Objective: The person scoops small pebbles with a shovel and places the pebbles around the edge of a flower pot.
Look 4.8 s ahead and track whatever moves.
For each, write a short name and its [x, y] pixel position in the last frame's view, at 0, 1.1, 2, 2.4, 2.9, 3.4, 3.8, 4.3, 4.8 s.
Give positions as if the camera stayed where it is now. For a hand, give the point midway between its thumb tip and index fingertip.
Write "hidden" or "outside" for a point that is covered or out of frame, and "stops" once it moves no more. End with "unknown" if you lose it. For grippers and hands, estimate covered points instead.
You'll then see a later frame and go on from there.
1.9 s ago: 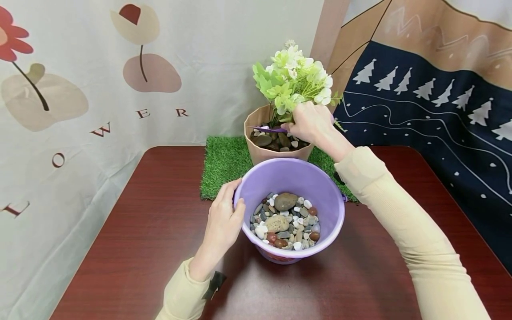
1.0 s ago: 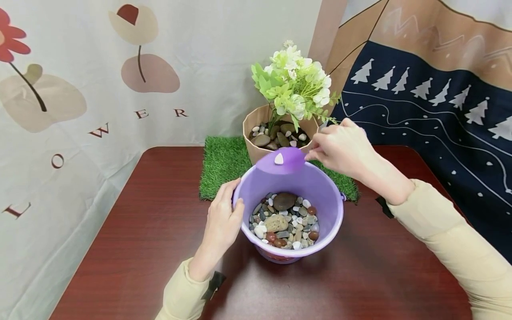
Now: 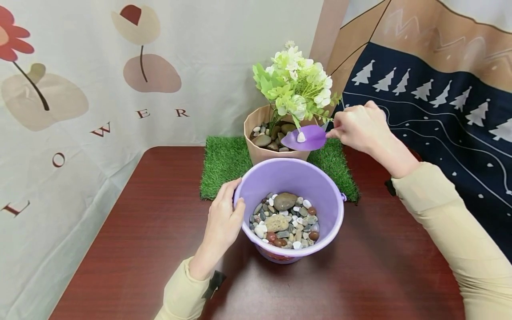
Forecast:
purple plastic shovel: [312, 137] [314, 166] [292, 201] [289, 210] [283, 213] [283, 212] [282, 211] [285, 208] [292, 192]
large tan speckled stone: [276, 223] [276, 223] [276, 223] [275, 224] [267, 225] [267, 223] [266, 222] [267, 218] [275, 200]
oblong white pebble: [260, 231] [260, 231] [260, 231] [260, 231] [254, 230] [253, 228] [252, 227] [251, 224] [257, 204]
right hand: [326, 134] [329, 156] [302, 189] [294, 198] [290, 200] [290, 198] [289, 198] [293, 198] [305, 183]

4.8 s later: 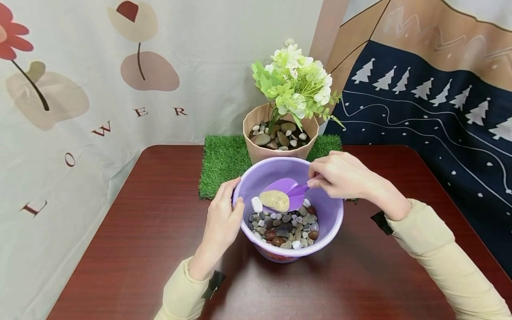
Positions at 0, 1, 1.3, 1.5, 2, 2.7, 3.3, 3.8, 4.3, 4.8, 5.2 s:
purple plastic shovel: [292, 192] [329, 138] [331, 129] [332, 127] [326, 122] [331, 132] [301, 198] [286, 217] [287, 220] [289, 225] [287, 216]
large tan speckled stone: [274, 200] [310, 137] [314, 126] [314, 124] [308, 121] [295, 143] stops
oblong white pebble: [257, 204] [295, 134] [300, 124] hidden hidden hidden hidden hidden hidden hidden hidden
glossy reddish-brown pebble: [278, 241] [278, 241] [278, 241] [278, 241] [278, 241] [278, 241] [278, 241] [278, 241] [280, 245] [271, 240] [266, 230]
right hand: [305, 183] [342, 136] [347, 129] [346, 124] [340, 116] [348, 131] [314, 181] [293, 199] [293, 207] [295, 208] [298, 202]

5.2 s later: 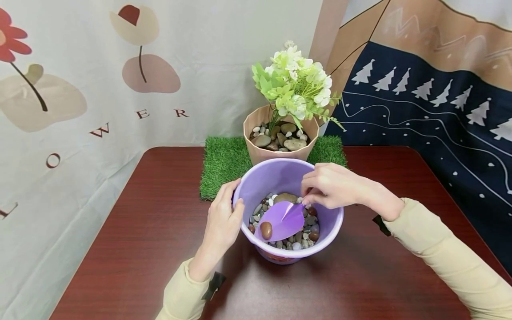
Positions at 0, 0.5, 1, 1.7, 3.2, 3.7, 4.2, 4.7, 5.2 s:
purple plastic shovel: [287, 217] [297, 193] [311, 157] [314, 131] [285, 225] [282, 222] [284, 209] [307, 166] [318, 133]
glossy reddish-brown pebble: [266, 230] [280, 200] [288, 157] hidden hidden hidden hidden hidden hidden
pair of small white and gray pebbles: hidden hidden hidden hidden [265, 238] [260, 235] [254, 221] [275, 168] [289, 130]
right hand: [298, 202] [312, 181] [325, 149] [331, 128] [290, 211] [289, 209] [298, 198] [322, 161] [333, 131]

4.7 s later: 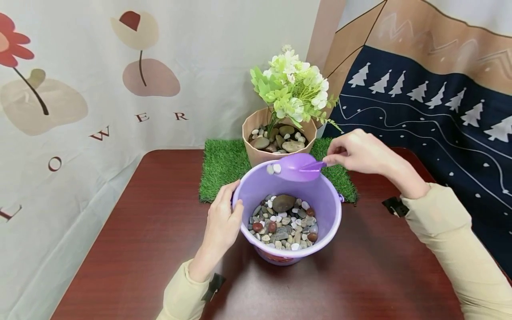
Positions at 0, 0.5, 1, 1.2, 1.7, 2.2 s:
purple plastic shovel: [305, 167] [315, 134] [316, 126] [317, 126] [315, 147] [288, 200]
pair of small white and gray pebbles: [274, 169] [287, 132] hidden hidden hidden hidden
right hand: [319, 162] [330, 133] [327, 121] [330, 120] [332, 147] [304, 192]

